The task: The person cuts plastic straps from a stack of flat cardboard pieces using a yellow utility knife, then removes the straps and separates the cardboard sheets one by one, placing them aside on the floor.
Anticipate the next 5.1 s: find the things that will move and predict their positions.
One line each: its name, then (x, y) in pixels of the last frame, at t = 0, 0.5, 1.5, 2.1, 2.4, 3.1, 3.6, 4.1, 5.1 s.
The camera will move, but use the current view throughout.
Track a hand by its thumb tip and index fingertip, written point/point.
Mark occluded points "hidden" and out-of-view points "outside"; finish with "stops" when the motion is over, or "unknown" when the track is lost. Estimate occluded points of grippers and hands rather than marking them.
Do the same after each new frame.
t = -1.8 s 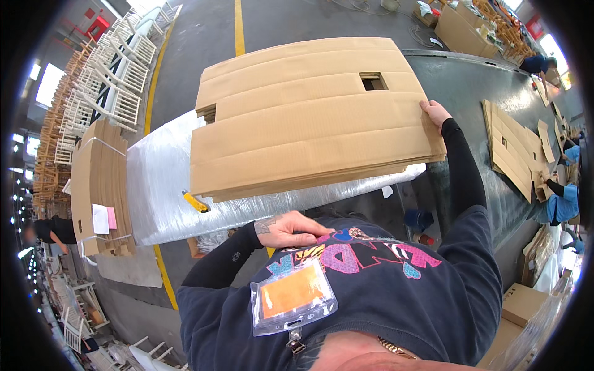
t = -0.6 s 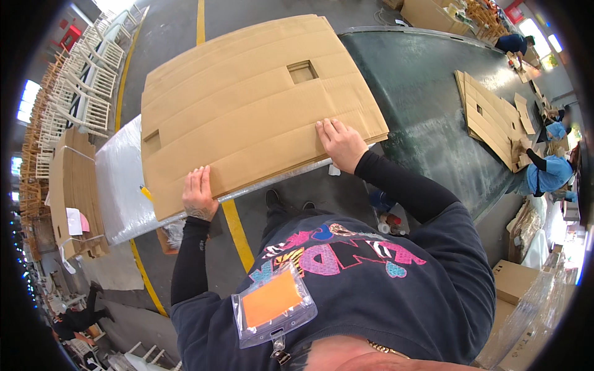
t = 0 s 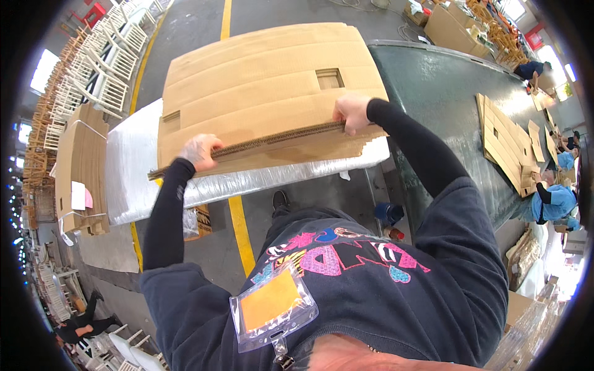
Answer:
bunch of flat cardboard sheets: (269, 104) (271, 126) (265, 109) (268, 128) (272, 129) (273, 132) (289, 117) (287, 153) (464, 109)
left hand: (215, 162)/(220, 150) (244, 188)/(244, 182) (238, 189)/(241, 182) (223, 83)/(226, 56) (216, 88)/(219, 76) (236, 83)/(234, 68) (254, 68)/(252, 50) (239, 90)/(240, 80) outside
right hand: (353, 133)/(345, 128) (236, 116)/(234, 100) (262, 75)/(267, 51) (293, 73)/(294, 62) (299, 75)/(294, 59) (300, 72)/(297, 49) (236, 134)/(218, 127) (240, 140)/(229, 136) (529, 123)/(526, 121)

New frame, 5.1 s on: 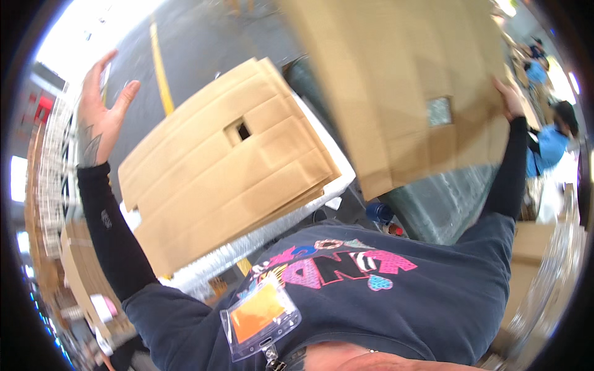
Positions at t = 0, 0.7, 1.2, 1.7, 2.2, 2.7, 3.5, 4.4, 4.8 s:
bunch of flat cardboard sheets: (408, 83) (437, 70) stops
bunch of flat cardboard sheets: (223, 167) (223, 167) (221, 173) (224, 181) (225, 183) (210, 176) (219, 189) (221, 205) (217, 201)
left hand: (135, 84)/(117, 55) (116, 233)/(130, 234) (128, 231)/(143, 221) (130, 238)/(143, 230) (196, 272)/(171, 243) (176, 269)/(159, 241) (190, 278)/(188, 267) (229, 285)/(226, 279) (201, 282)/(201, 279)
right hand: (488, 75)/(483, 72) (377, 77)/(368, 80) (301, 114)/(307, 110) (301, 123)/(307, 117) (286, 227)/(258, 195) (271, 207)/(238, 193) (290, 207)/(276, 205) (180, 243)/(165, 234) (183, 241)/(170, 234)

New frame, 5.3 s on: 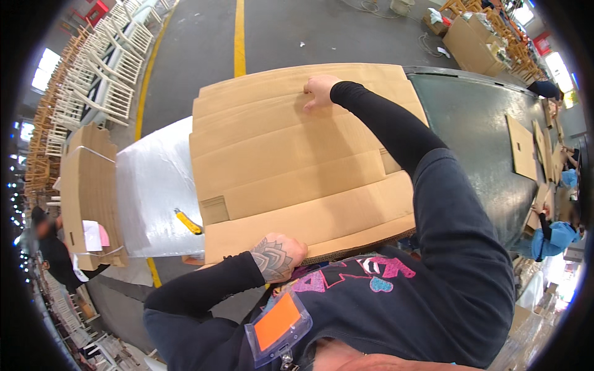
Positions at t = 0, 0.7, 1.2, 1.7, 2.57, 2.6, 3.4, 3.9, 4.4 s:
bunch of flat cardboard sheets: (302, 172) (311, 168) (316, 168) (317, 173) (320, 169) (319, 168) (404, 181) (508, 156) (519, 166)
left hand: (288, 266)/(291, 256) (262, 165)/(261, 125) (241, 146)/(235, 121) (259, 144)/(249, 119) (287, 118)/(284, 98) (287, 117)/(285, 99) (327, 116)/(324, 92) (425, 47)/outside (205, 161)/(191, 181)
right hand: (301, 114)/(304, 92) (322, 120)/(311, 102) (329, 122)/(320, 100) (330, 124)/(330, 106) (287, 204)/(271, 198) (288, 204)/(271, 198) (450, 130)/(462, 97) (547, 176)/(551, 174) (492, 163)/(490, 161)

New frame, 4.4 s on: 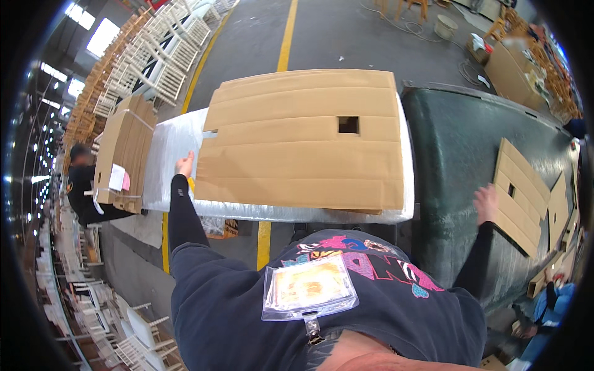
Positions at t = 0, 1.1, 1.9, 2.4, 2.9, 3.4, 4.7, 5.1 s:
bunch of flat cardboard sheets: (302, 139) (298, 152) (294, 157) (297, 159) (299, 156) (299, 159) (283, 138) (296, 167)
left hand: (198, 136)/(191, 151) (190, 148)/(203, 149) (210, 193)/(192, 173) (195, 184)/(209, 192) (212, 194)/(192, 183) (204, 211)/(211, 190) (175, 212)/(173, 197) (228, 222)/(228, 209)
right hand: (492, 188)/(492, 185) (402, 167)/(402, 164) (365, 204)/(390, 177) (407, 194)/(412, 198) (393, 194)/(406, 197) (385, 211)/(419, 186) (401, 228)/(388, 209) (360, 233)/(352, 217)

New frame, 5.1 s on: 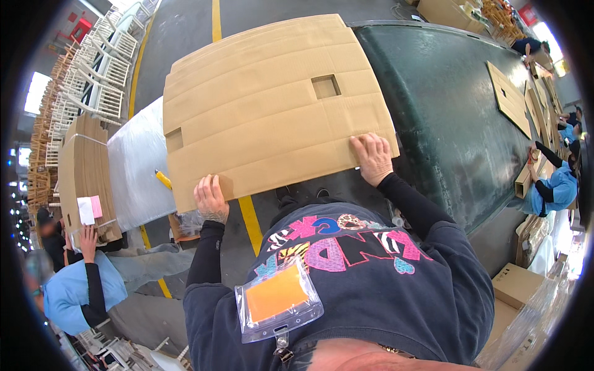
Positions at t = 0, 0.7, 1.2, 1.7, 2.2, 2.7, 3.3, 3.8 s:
bunch of flat cardboard sheets: (274, 116) (279, 101) (259, 110) (206, 80) (230, 87) (238, 75) (249, 76) (242, 68)
left hand: (218, 190)/(215, 174) (201, 178)/(207, 170) (255, 187)/(254, 183) (242, 162)/(244, 155) (252, 186)/(253, 178) (258, 195)/(256, 187) (206, 95)/(207, 83) (214, 98)/(202, 89)
right hand: (361, 154)/(350, 138) (357, 136)/(341, 136) (244, 125)/(241, 109) (231, 132)/(219, 118) (231, 104)/(223, 89) (267, 71)/(271, 59) (276, 68)/(271, 55) (276, 73)/(275, 61)

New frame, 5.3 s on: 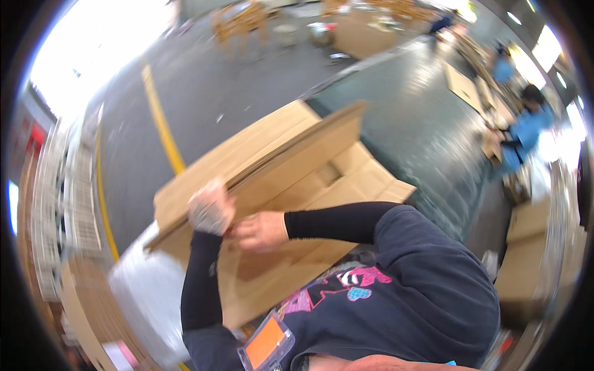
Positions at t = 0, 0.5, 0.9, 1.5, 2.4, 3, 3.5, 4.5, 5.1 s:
bunch of flat cardboard sheets: (292, 209) (404, 132) (411, 90) (450, 113) stops
bunch of flat cardboard sheets: (237, 158) (237, 158) (237, 158) (257, 211) (262, 207) (267, 206) (278, 214) (249, 185) (249, 189)
left hand: (228, 199)/(217, 197) (274, 68)/(277, 33) (216, 115)/(188, 94) (185, 280)/(182, 292) (171, 268)/(186, 279) (172, 266)/(185, 277) (191, 282)/(185, 297) (165, 286)/(164, 277) (166, 290)/(162, 283)
right hand: (251, 253)/(231, 251) (395, 78)/(399, 60) (478, 97)/(486, 101) (364, 151)/(359, 146) (359, 146)/(354, 151) (349, 153)/(353, 159) (358, 161)/(365, 154) (354, 151)/(354, 136) (353, 156)/(354, 142)

